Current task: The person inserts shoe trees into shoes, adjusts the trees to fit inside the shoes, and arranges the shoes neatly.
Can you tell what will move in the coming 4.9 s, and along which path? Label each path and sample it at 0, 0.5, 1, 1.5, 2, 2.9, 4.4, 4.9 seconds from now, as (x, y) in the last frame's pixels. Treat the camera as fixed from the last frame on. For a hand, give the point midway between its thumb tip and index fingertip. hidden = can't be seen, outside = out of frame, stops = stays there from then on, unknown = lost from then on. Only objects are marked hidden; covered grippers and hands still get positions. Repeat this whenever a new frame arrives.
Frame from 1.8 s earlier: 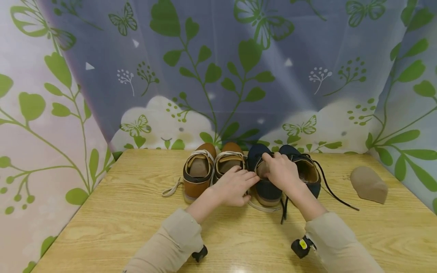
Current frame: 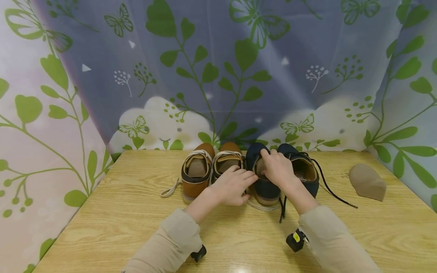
right hand: (260, 164) (260, 164) (260, 165) (261, 161) (261, 160) (263, 159) (271, 159) (286, 157)

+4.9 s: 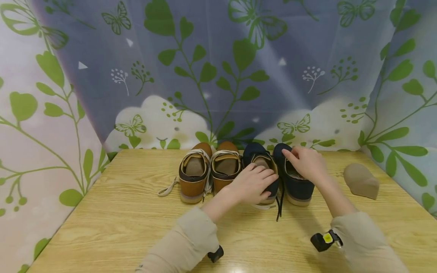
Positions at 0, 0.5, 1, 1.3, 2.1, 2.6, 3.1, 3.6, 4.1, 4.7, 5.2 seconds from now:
beige cardboard shoe tree: (361, 180) (361, 180) (361, 180) (361, 180) (360, 178) (360, 177) (363, 179) (361, 179) (356, 178) (350, 175) (351, 173)
left hand: (272, 183) (279, 182) (287, 184) stops
right hand: (283, 156) (304, 155) (334, 157) (351, 164) (351, 187) (357, 187) (360, 187) (359, 183) (358, 179) (343, 169) (346, 175)

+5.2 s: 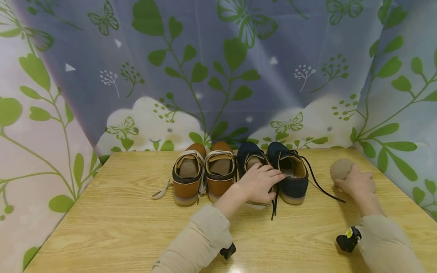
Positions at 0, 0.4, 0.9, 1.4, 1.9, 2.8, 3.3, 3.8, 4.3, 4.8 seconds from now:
beige cardboard shoe tree: (343, 171) (343, 170) (345, 172) (345, 165) (343, 160) (333, 151) (326, 154) (319, 157) (311, 163) (305, 166)
right hand: (339, 172) (340, 172) (344, 170) (342, 163) (341, 155) (331, 148) (325, 151) (319, 153) (313, 157) (308, 158)

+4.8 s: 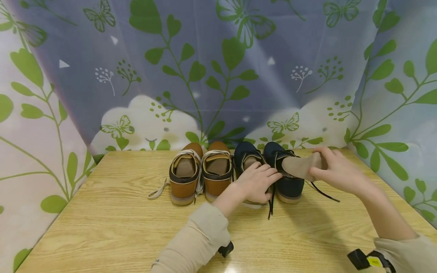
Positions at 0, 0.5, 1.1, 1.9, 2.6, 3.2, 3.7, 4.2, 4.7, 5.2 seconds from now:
beige cardboard shoe tree: (302, 166) (295, 166) (293, 167) (290, 166) (289, 165) (287, 165) stops
right hand: (304, 158) (297, 157) (295, 158) (293, 158) (290, 157) (288, 157) (287, 157) (285, 157) stops

